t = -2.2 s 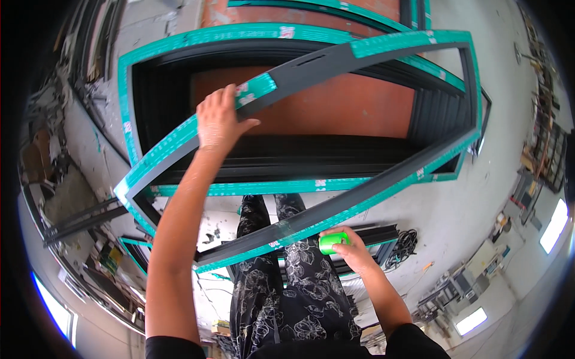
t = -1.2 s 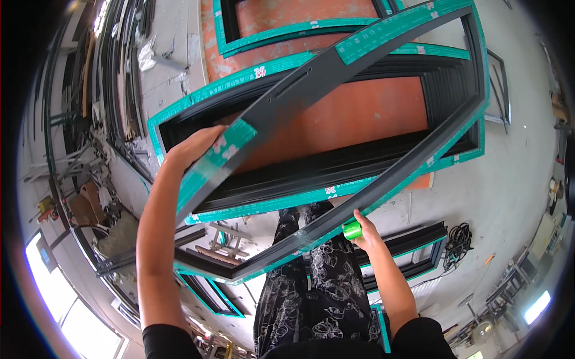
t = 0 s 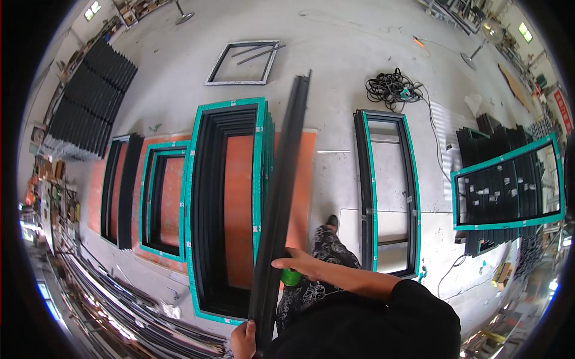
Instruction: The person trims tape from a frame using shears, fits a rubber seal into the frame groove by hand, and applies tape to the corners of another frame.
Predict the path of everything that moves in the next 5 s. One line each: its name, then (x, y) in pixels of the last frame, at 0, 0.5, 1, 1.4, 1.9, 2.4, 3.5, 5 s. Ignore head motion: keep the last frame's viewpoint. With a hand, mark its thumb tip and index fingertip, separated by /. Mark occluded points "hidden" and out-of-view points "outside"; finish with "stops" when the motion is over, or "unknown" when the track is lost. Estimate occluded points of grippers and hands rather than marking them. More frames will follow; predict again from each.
long black window frame with teal tape: (280, 206) (366, 197) (383, 196) (394, 182) (412, 177) (391, 178) (379, 194) (396, 264)
green tape roll: (290, 276) (371, 244) (403, 241) (405, 219) (405, 205) (373, 201) (360, 216) (294, 189)
left hand: (252, 322)/(253, 326) (335, 254)/(313, 263) (408, 184)/(390, 169) (432, 160)/(422, 149) (433, 162)/(430, 151) (394, 163)/(394, 154) (372, 179)/(376, 172) (367, 142)/(364, 138)
right hand: (273, 264)/(271, 258) (383, 222)/(369, 220) (419, 226)/(412, 224) (421, 214)/(417, 211) (414, 203)/(415, 205) (381, 201)/(379, 200) (366, 216)/(366, 213) (302, 199)/(299, 197)

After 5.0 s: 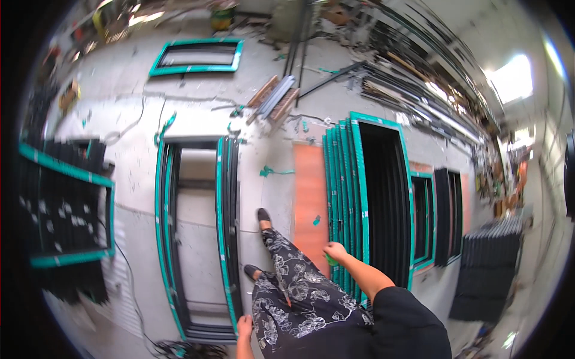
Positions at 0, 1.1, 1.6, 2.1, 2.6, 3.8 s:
green tape roll: (332, 259) (349, 285) (366, 242) (358, 154) (326, 110) (273, 82)
left hand: (248, 315)/(250, 318) (334, 223)/(328, 224) (335, 169)/(329, 172) (295, 100)/(289, 103) (336, 106)/(331, 99) (299, 60)/(291, 61)
right hand: (323, 250)/(323, 252) (360, 276)/(358, 276) (374, 231)/(370, 235) (365, 144)/(364, 146) (340, 99)/(331, 103) (315, 112)/(312, 113)

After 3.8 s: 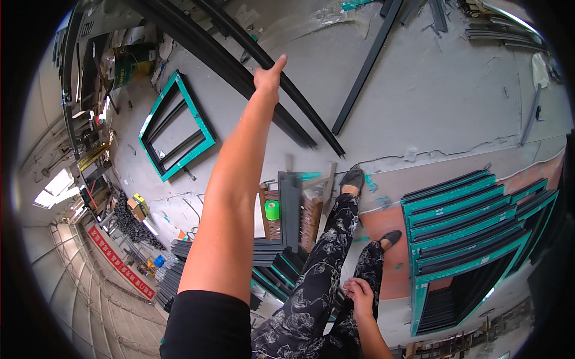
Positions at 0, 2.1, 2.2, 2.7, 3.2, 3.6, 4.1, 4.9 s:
long black seal strip: (274, 72) (471, 353) (468, 358) (439, 346) (433, 341) (426, 327) (425, 316) (419, 301)
long black seal strip: (243, 79) hidden outside (465, 338) (478, 297) (481, 260) (481, 251) (452, 279)
left hand: (283, 60)/(270, 69) outside outside (428, 349)/(435, 345) (431, 334)/(441, 328) (435, 294)/(441, 288) (424, 287)/(434, 283) (423, 288)/(427, 283)
right hand: (353, 283)/(350, 280) outside outside (436, 340)/(430, 338) (426, 331)/(432, 330) (415, 325)/(419, 321) (415, 314)/(419, 307) (417, 315)/(419, 311)

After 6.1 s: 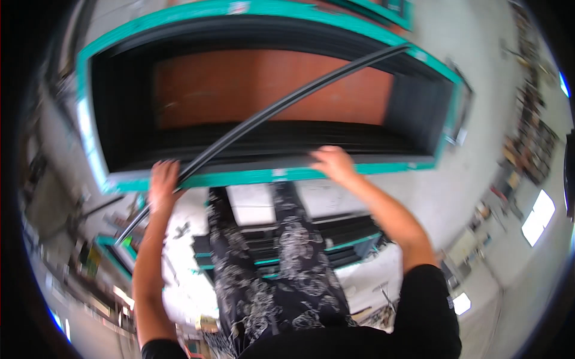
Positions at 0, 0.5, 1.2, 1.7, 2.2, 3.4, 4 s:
long black seal strip: (270, 163) (282, 170) stops
long black seal strip: (256, 121) (254, 162) (302, 151) (497, 36) (265, 89) (268, 43) (287, 46)
left hand: (180, 190)/(176, 161) (173, 190)/(175, 179) (189, 196)/(190, 178) (346, 5)/outside (194, 75)/(213, 76) (134, 58)/(149, 54) (141, 54)/(154, 51)
right hand: (313, 169)/(316, 156) (293, 138)/(301, 139) (335, 130)/(332, 131) unknown

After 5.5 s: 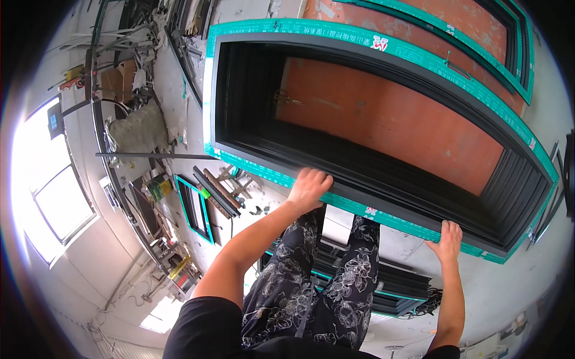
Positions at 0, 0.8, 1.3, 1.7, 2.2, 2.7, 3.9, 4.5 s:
green tape roll: (205, 193) (205, 193) (205, 193) (205, 193) (205, 193) (201, 197) (243, 275) (335, 263)
long black window frame with teal tape: (377, 130) (394, 114) (392, 110) (406, 113) (379, 110) (368, 109) stops
long black seal strip: (364, 197) (352, 151) (358, 107) (389, 102) (405, 67) hidden (321, 133) (321, 133)
long black seal strip: (391, 63) (454, 62) (438, 32) hidden hidden hidden (455, 98) (455, 98)
left hand: (318, 201)/(330, 180) (312, 136)/(330, 123) (301, 191)/(302, 178) (246, 236)/(244, 234) (228, 213)/(224, 212) (217, 198)/(212, 199) (260, 257)/(260, 255) (275, 236)/(274, 234)
right hand: (429, 243)/(444, 223) (398, 237)/(419, 224) (397, 234)/(418, 222) (406, 227)/(431, 214) (396, 230)/(413, 220) (272, 234)/(276, 231) (276, 255)/(272, 247) (356, 242)/(353, 221)

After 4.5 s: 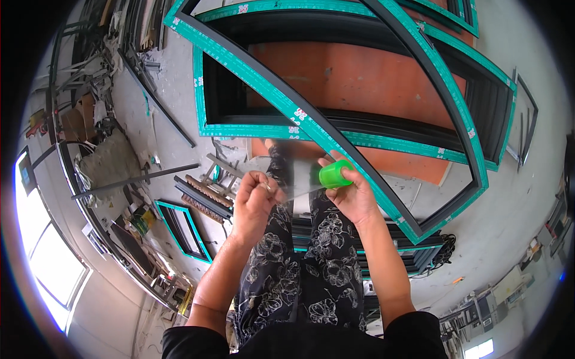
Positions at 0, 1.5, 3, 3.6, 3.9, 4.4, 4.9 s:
green tape roll: (335, 175) hidden hidden (293, 64) (294, 72) (259, 101) (333, 61)
left hand: (266, 184)/(265, 182) (276, 94)/(285, 90) (291, 104)/(295, 100) (260, 109)/(280, 125) (272, 97)/(285, 101) (257, 119)/(268, 129) (310, 74)/(308, 76)
right hand: (347, 166)/(337, 153) (269, 97)/(289, 80) (291, 97)/(291, 94) (303, 107)/(310, 75) (297, 93)/(298, 76) (282, 106)/(291, 93) (317, 82)/(334, 74)

